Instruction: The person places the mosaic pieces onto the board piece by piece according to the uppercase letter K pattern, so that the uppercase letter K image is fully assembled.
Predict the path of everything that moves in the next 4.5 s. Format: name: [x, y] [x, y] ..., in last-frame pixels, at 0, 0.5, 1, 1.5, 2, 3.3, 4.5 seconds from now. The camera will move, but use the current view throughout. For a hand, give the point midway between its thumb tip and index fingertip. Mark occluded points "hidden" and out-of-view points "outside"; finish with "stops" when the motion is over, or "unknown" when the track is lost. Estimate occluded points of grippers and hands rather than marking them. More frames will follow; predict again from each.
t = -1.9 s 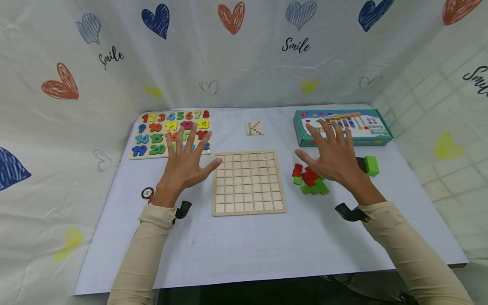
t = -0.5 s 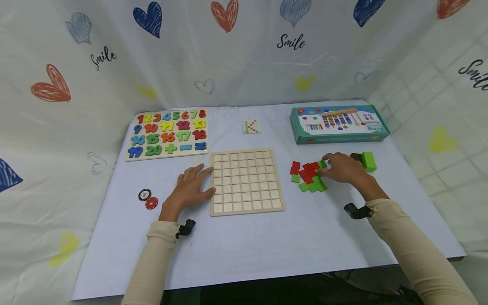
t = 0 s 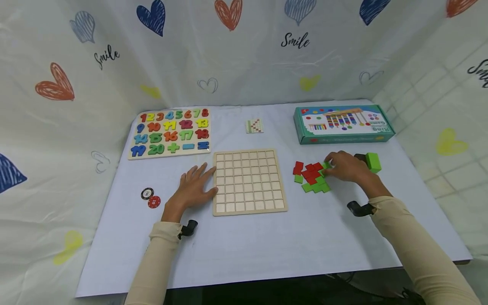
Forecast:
green square mosaic tile: [326, 165] [328, 167] [327, 167] [306, 155] [249, 154] [228, 158] [227, 158]
right hand: [332, 169] [335, 169] [337, 169] [314, 157] [255, 153] [236, 153] [324, 171]

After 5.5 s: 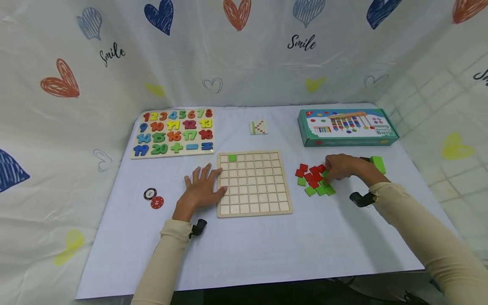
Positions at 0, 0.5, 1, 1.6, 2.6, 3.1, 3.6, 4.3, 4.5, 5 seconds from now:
green square mosaic tile: [326, 175] [324, 169] [276, 162] [233, 165] stops
right hand: [334, 178] [332, 170] [284, 162] [240, 164] [240, 165] [243, 161] [280, 162] [312, 183] stops

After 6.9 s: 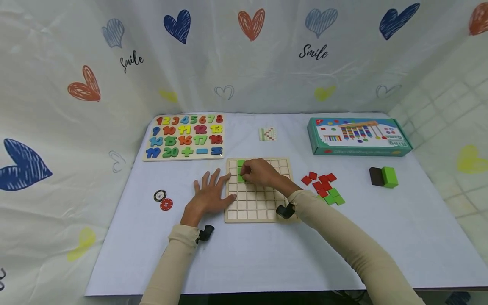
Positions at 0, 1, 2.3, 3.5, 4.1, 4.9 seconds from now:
green square mosaic tile: [333, 192] hidden [337, 195] [340, 195] [331, 186] [254, 186]
right hand: [248, 177] [273, 171] [344, 198] [348, 197] [339, 188] [263, 186]

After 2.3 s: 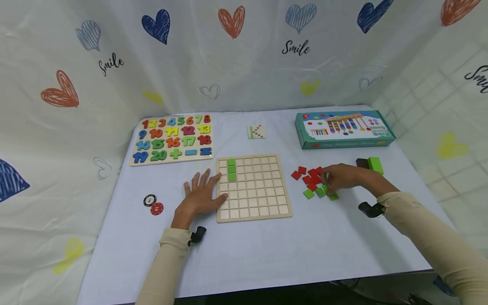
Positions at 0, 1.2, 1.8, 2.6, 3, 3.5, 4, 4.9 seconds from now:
green square mosaic tile: [326, 188] [328, 188] [319, 179] [244, 184] [231, 185] stops
right hand: [332, 190] [336, 189] [326, 180] [252, 183] [240, 184] [238, 183] [243, 183] [318, 185]

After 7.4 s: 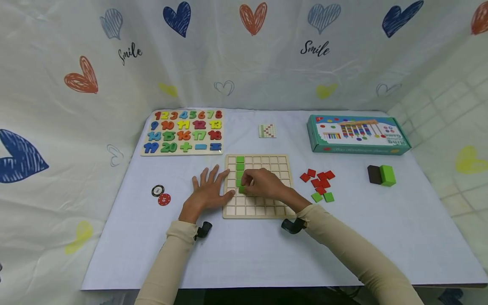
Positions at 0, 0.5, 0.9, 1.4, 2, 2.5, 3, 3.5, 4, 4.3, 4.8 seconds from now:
green square mosaic tile: [329, 197] [329, 197] [329, 197] [329, 197] [329, 197] [329, 197] [329, 196] [329, 197] [317, 190] [289, 188] [244, 198]
right hand: [251, 188] [247, 191] [248, 191] [267, 183] [332, 195] [335, 200] [335, 199] [337, 200] [326, 190] [298, 188] [253, 196]

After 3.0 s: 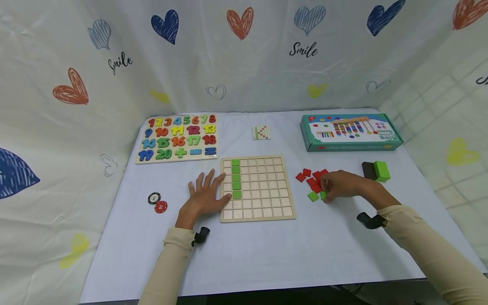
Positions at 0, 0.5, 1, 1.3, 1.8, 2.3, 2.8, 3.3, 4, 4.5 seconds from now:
green square mosaic tile: [324, 195] [325, 195] [312, 189] [285, 189] [240, 201] [236, 203] stops
right hand: [330, 198] [332, 198] [320, 189] [293, 188] [249, 199] [243, 202] [244, 203] [241, 203] [287, 187] [317, 197]

